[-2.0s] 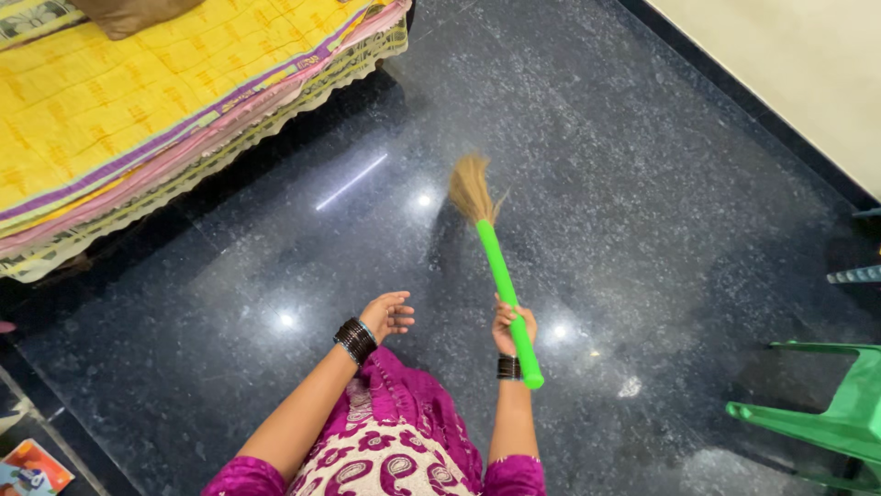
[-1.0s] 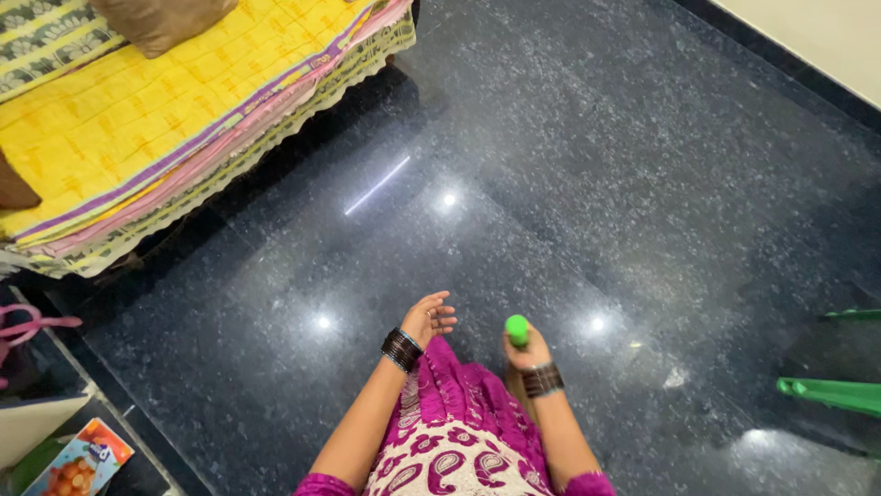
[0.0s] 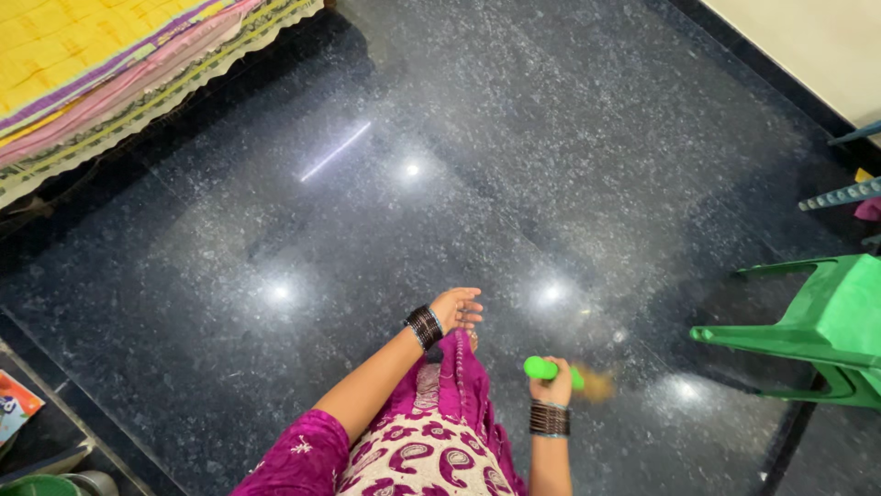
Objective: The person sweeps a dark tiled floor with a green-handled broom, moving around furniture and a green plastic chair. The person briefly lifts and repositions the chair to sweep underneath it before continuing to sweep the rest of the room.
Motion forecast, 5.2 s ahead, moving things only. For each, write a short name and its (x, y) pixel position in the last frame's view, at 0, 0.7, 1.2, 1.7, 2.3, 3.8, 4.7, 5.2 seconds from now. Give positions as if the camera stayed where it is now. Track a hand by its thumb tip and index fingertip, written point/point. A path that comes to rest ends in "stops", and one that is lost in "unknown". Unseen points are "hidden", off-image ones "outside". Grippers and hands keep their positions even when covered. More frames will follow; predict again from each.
green-handled grass broom: (571, 376) (561, 239) (649, 304) (667, 313) (637, 173) (858, 206) (880, 119) outside
left hand: (471, 294)/(478, 292) (537, 263)/(539, 263) (603, 276)/(600, 280) (609, 233)/(609, 239) (664, 232)/(650, 228) (844, 221)/(838, 226) outside/(880, 146) outside
right hand: (556, 348)/(556, 351) (589, 275)/(577, 274) (638, 329)/(632, 328) (663, 295)/(661, 294) (650, 239)/(645, 234) outside/(871, 212) outside outside

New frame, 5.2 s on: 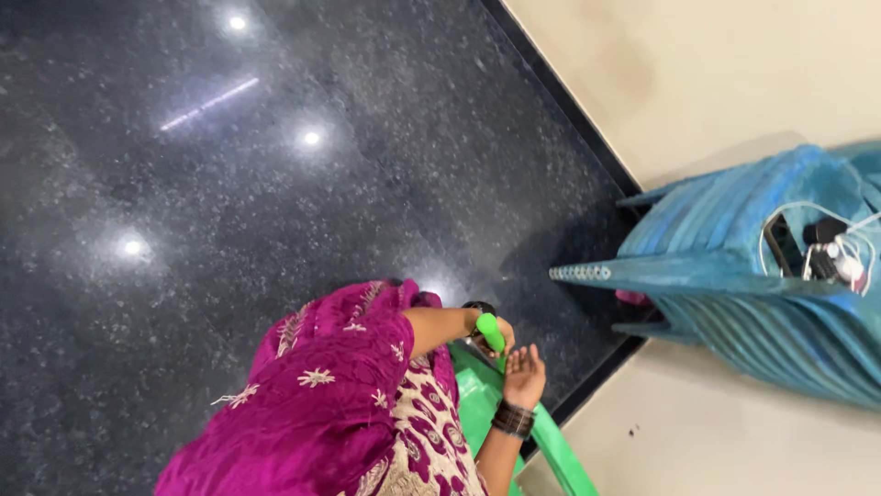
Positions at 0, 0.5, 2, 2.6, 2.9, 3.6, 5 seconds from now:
green-handled grass broom: (491, 335) (400, 207) (381, 18) outside (556, 29) outside outside
left hand: (515, 353)/(511, 355) (392, 194)/(393, 201) (394, 28)/(394, 33) (531, 14)/(527, 22) (554, 23)/(556, 31) outside outside
right hand: (541, 340)/(537, 331) (520, 275)/(512, 268) (473, 65)/(459, 70) (557, 30)/(541, 42) (546, 23)/(531, 44) outside outside

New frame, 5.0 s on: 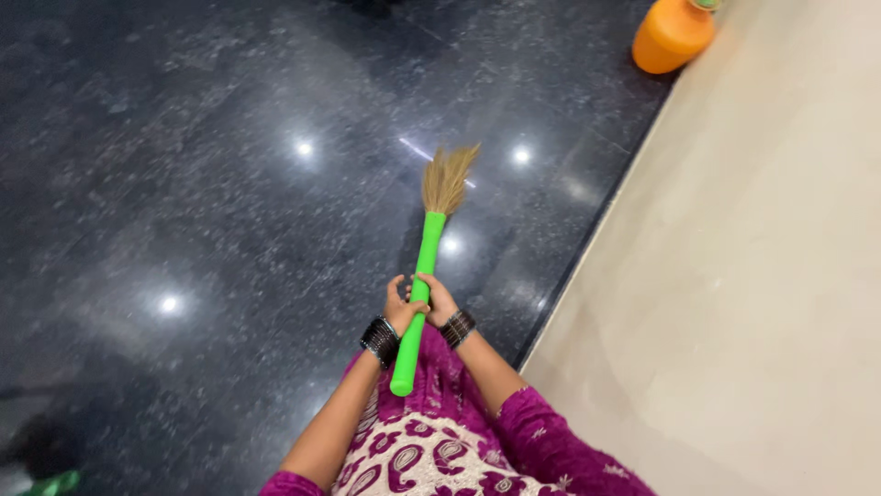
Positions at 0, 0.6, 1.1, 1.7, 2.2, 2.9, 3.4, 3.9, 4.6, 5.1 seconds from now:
green-handled grass broom: (429, 248) (342, 405) (449, 270) (490, 202) (374, 365) (422, 257) (475, 197) (295, 372) (261, 304) (360, 168)
left hand: (427, 306)/(403, 276) (367, 399)/(357, 387) (409, 321)/(399, 313) (440, 283)/(431, 278) (406, 318)/(396, 314) (400, 321)/(392, 317) (393, 314)/(387, 307) (326, 378)/(320, 370) (258, 376)/(254, 369) (229, 277)/(230, 270)
right hand: (417, 272)/(409, 278) (365, 388)/(365, 401) (478, 250)/(467, 258) (485, 230)/(486, 228) (432, 352)/(408, 353) (450, 266)/(455, 271) (462, 215)/(464, 215) (379, 364)/(354, 356) (304, 309)/(312, 311) (338, 174)/(343, 175)

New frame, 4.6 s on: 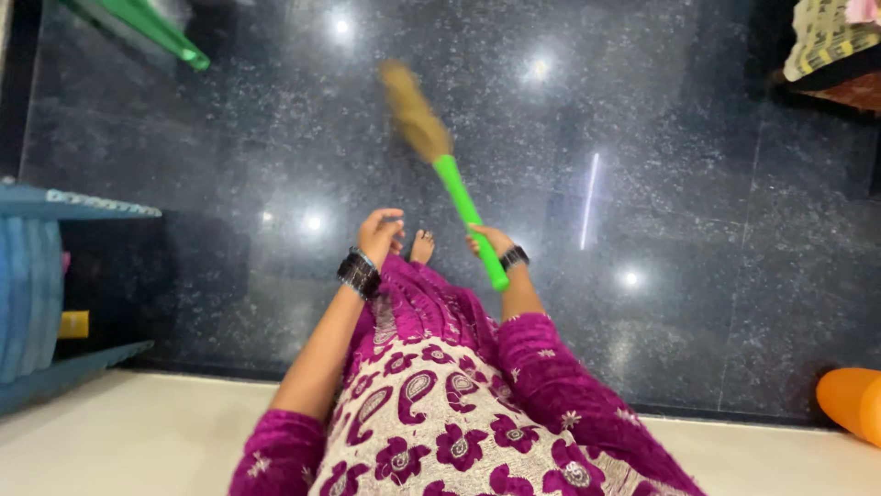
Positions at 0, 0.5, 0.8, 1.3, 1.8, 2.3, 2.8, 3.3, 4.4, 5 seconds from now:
green-handled grass broom: (452, 179) (626, 205) (588, 104) outside (510, 14) (620, 53) outside outside outside outside
left hand: (400, 223)/(401, 213) (476, 149)/(480, 143) (470, 102)/(474, 98) outside outside outside outside outside outside outside
right hand: (466, 222)/(464, 226) (608, 186)/(609, 191) (543, 132)/(547, 137) (388, 34)/(388, 38) (498, 53)/(492, 65) (585, 31)/(583, 33) outside outside outside outside

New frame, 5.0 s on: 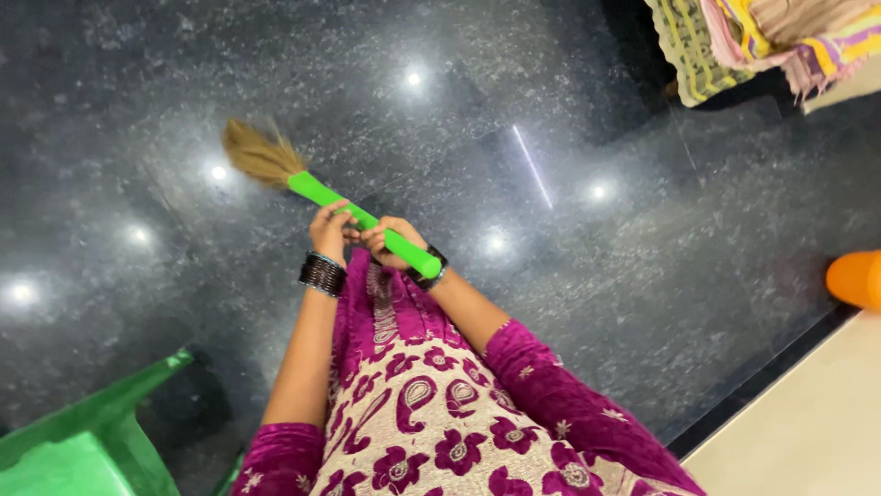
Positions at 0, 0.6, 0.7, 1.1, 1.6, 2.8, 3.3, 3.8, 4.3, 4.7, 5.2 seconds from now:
green-handled grass broom: (325, 197) (525, 163) (551, 156) (532, 85) outside outside outside outside outside outside outside
left hand: (347, 213)/(347, 202) (402, 151)/(405, 145) (406, 129)/(409, 124) (393, 68)/(396, 64) (369, 3)/outside outside outside outside outside outside (699, 18)/(690, 17)
right hand: (381, 226)/(363, 223) (584, 179)/(562, 174) (599, 159)/(584, 154) (483, 90)/(482, 93) outside outside outside outside outside outside outside

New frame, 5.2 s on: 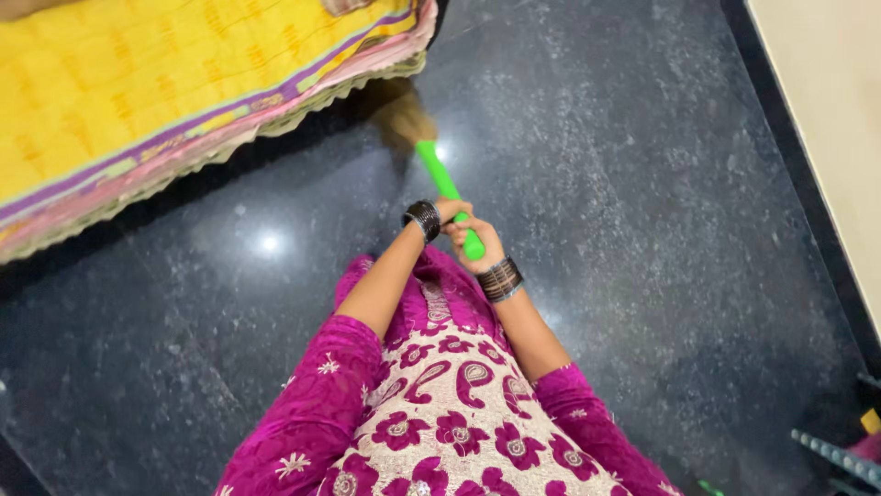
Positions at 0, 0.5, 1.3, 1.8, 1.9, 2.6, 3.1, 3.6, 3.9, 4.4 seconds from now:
green-handled grass broom: (435, 168) (553, 175) outside (612, 88) (594, 94) outside (636, 46) (540, 236) (545, 254) (636, 181)
left hand: (474, 209)/(468, 215) (515, 182)/(513, 184) (578, 90)/(556, 61) (583, 110)/(575, 117) (575, 105)/(568, 113) outside (584, 76)/(585, 76) (534, 232)/(524, 226) (526, 254)/(520, 246) (605, 194)/(598, 190)
right hand: (460, 224)/(455, 221) (489, 174)/(490, 173) (575, 85)/(570, 74) (572, 64)/(572, 66) (567, 63)/(565, 64) outside (596, 77)/(583, 76) (570, 192)/(567, 194) (569, 201)/(562, 206) (607, 144)/(614, 148)

